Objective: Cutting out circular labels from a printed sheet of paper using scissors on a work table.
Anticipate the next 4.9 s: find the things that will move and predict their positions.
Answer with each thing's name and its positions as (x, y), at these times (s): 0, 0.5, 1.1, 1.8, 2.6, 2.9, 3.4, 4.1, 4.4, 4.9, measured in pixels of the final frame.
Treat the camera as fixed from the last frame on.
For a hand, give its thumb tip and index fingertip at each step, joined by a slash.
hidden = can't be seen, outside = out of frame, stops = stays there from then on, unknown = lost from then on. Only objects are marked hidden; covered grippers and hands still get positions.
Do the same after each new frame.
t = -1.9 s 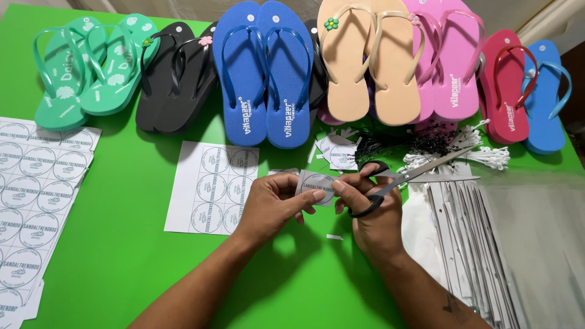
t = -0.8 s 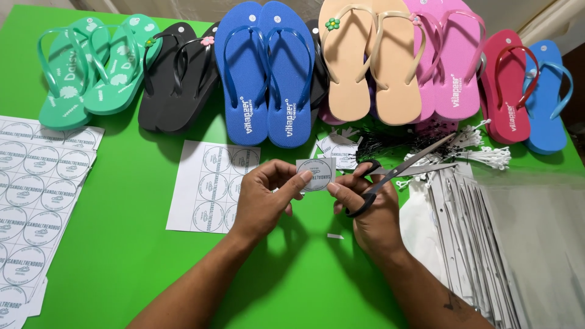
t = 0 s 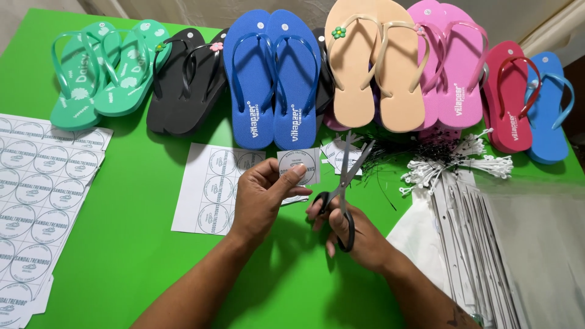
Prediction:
black-handled scissors: (342, 190) (322, 214) (321, 213) (320, 211) (318, 207) (317, 205) stops
small square paper label: (298, 166) (290, 161) (293, 164) (293, 165) (291, 163) (290, 163) (289, 163) (283, 169) stops
left hand: (302, 170)/(282, 188) (293, 164)/(288, 174) (296, 167)/(293, 177) (297, 167)/(296, 174) (294, 165)/(291, 173) (294, 166)/(288, 175) (293, 164)/(292, 170) (289, 162)/(291, 163) (290, 164)/(293, 165) (291, 165)/(294, 168)
right hand: (334, 211)/(309, 214) (315, 237)/(313, 250) (312, 236)/(316, 254) (312, 234)/(319, 255) (307, 234)/(319, 255) (305, 234)/(319, 254) (303, 234)/(320, 255) (301, 240)/(319, 255) stops

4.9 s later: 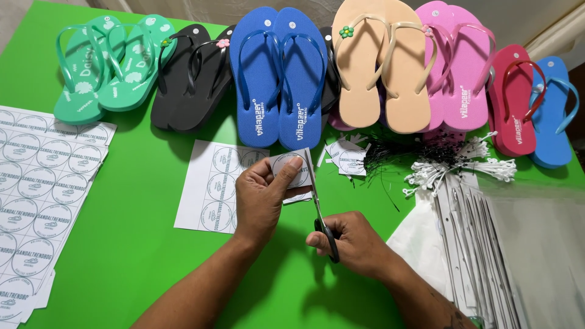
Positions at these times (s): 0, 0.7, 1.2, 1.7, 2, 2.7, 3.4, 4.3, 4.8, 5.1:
black-handled scissors: (318, 207) (318, 207) (319, 206) (334, 195) (396, 181) (393, 189) (326, 212) (324, 209) stops
small square paper label: (291, 169) (291, 170) (293, 172) (301, 176) (313, 185) (322, 185) (297, 162) stops
left hand: (297, 164)/(300, 167) (299, 164)/(300, 169) (302, 166)/(301, 171) (311, 170)/(312, 172) (329, 187)/(322, 185) (326, 188)/(319, 189) (299, 164)/(282, 177) stops
right hand: (306, 239)/(325, 253) (305, 238)/(324, 252) (304, 238)/(325, 252) (317, 211)/(320, 236) (347, 183)/(352, 182) (335, 193)/(357, 184) (319, 234)/(321, 250) (315, 234)/(326, 254) stops

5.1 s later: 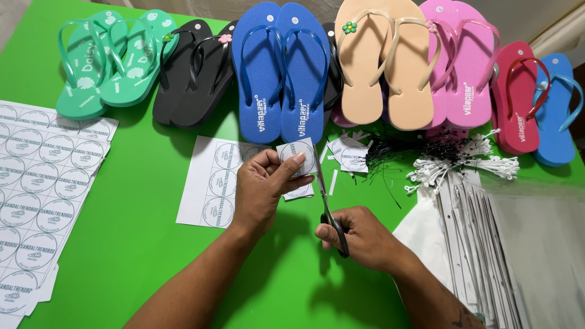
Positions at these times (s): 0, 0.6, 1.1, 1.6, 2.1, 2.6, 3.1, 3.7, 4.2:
black-handled scissors: (325, 201) (325, 200) (325, 199) (378, 177) (417, 181) (423, 172) (336, 196) (331, 201) (330, 200)
small square paper label: (296, 158) (295, 157) (295, 157) (306, 163) (327, 190) (322, 190) (310, 176) stops
left hand: (299, 158)/(284, 170) (298, 157)/(285, 169) (298, 157)/(284, 169) (310, 164)/(300, 173) (333, 188)/(329, 186) (332, 184)/(323, 188) (318, 170)/(311, 177) (315, 167)/(308, 175) (315, 166)/(308, 174)
right hand: (314, 229)/(329, 249) (314, 228)/(331, 250) (312, 229)/(332, 249) (368, 191)/(336, 192) (358, 184)/(375, 174) (383, 167)/(388, 172) (326, 219)/(323, 229) (321, 225)/(329, 247) (319, 224)/(328, 247)

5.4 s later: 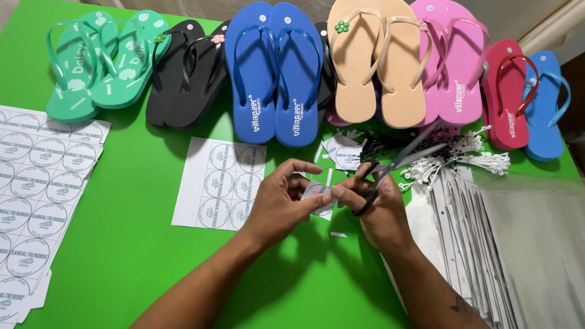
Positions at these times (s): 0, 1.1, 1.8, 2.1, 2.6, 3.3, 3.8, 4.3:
black-handled scissors: (386, 171) (391, 164) (384, 164) (383, 162) stops
small square paper label: (318, 198) (302, 162) (295, 180) stops
small printed label sheet: (219, 184) (219, 184) (219, 184) (219, 184) (219, 184) (219, 184) (220, 195) (206, 189)
left hand: (330, 200)/(319, 174) (289, 156)/(285, 166) (275, 177)/(275, 181) (299, 205)/(289, 166) (291, 193)/(287, 162) (255, 161)/(249, 164) (229, 167)/(218, 147) (235, 182)/(197, 145)
right hand: (336, 188)/(357, 175) (344, 175)/(366, 171) (342, 175)/(364, 170) (342, 175)/(363, 170) (341, 177)/(362, 171) (342, 176)/(363, 170) (343, 175)/(365, 170) (345, 172)/(368, 168)

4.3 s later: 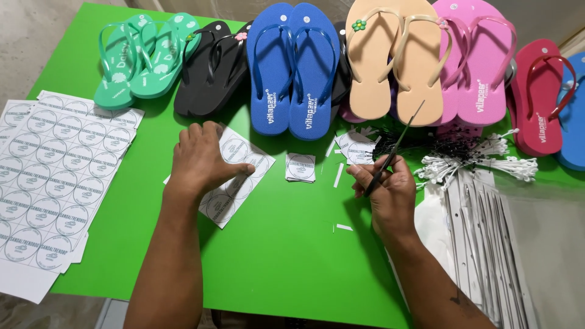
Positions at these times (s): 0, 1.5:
black-handled scissors: (390, 155) (392, 168)
small printed label sheet: (222, 174) (296, 196)
left hand: (249, 170)/(217, 134) (303, 171)/(296, 141)
right hand: (354, 165)/(377, 163) (339, 180)/(359, 169)

